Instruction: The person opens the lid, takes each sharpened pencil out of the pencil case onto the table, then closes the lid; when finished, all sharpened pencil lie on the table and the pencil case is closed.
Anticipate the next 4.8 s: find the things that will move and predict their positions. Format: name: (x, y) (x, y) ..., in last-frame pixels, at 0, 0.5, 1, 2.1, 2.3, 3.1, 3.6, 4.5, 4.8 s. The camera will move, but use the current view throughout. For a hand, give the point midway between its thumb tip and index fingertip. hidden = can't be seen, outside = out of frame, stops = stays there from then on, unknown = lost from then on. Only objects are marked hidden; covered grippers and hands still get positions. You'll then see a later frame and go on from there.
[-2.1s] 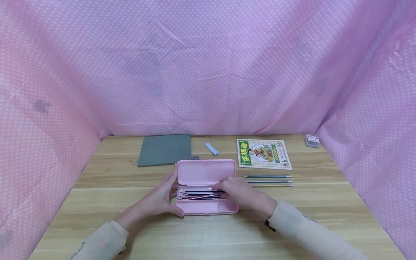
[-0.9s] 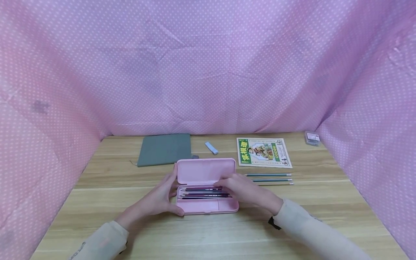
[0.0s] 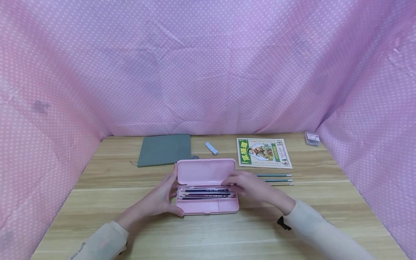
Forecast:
red striped pencil: (211, 188) (233, 184) (260, 186) (268, 189) stops
right hand: (225, 190) (245, 187) (266, 190) (277, 190) (278, 190) (278, 190) (276, 186) (230, 185) (221, 192)

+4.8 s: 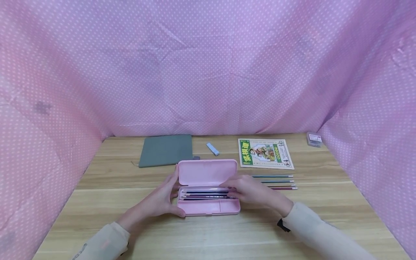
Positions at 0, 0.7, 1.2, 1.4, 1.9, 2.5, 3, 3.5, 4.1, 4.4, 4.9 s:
dark blue pencil: (209, 192) (209, 192) (209, 193) (209, 194) (208, 195) (208, 195) (208, 195) (209, 191) (227, 186) (242, 185) (264, 185)
right hand: (222, 193) (217, 196) (217, 196) (217, 196) (217, 197) (217, 198) (217, 198) (217, 194) (236, 191) (250, 190) (273, 190)

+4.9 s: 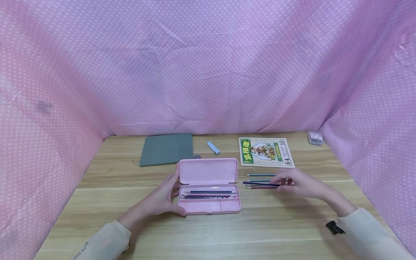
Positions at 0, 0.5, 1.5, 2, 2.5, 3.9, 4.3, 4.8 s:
dark blue pencil: (265, 184) (271, 188) (272, 190) stops
right hand: (274, 189) (281, 190) (282, 192) (282, 192) (282, 191) (217, 193) (213, 193) (212, 194)

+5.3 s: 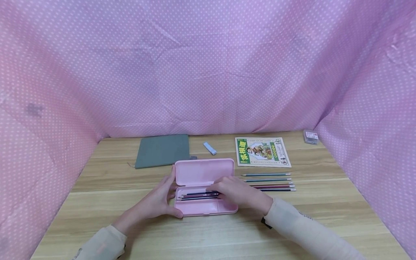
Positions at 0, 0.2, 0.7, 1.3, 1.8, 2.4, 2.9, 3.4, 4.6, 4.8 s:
red striped pencil: (204, 196) (204, 196) (204, 196) (204, 196) (204, 195) (209, 191) (233, 187) (262, 190) (269, 198) (269, 199)
right hand: (209, 196) (208, 196) (209, 197) (209, 196) (209, 196) (217, 191) (241, 188) (267, 193) (277, 197) (278, 197)

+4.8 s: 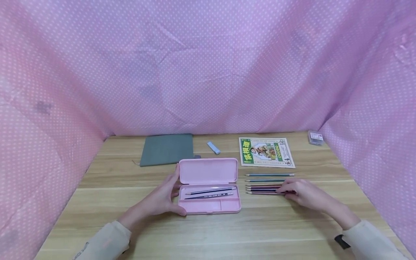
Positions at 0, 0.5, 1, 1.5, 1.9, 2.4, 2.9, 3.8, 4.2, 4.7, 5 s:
red striped pencil: (271, 193) (273, 196) (280, 193) stops
right hand: (281, 197) (281, 197) (265, 190) (236, 188) (223, 189) (220, 191) (219, 193) (218, 195) (218, 196) (219, 195) (221, 193)

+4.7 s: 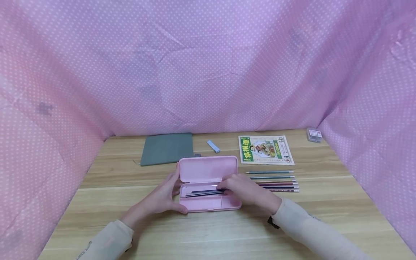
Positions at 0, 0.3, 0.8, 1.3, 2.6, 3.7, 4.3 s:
blue striped pencil: (212, 191) (213, 187) (220, 188) (236, 191) (270, 193) stops
right hand: (219, 193) (221, 191) (227, 192) (244, 195) (279, 197) (272, 193) (243, 185)

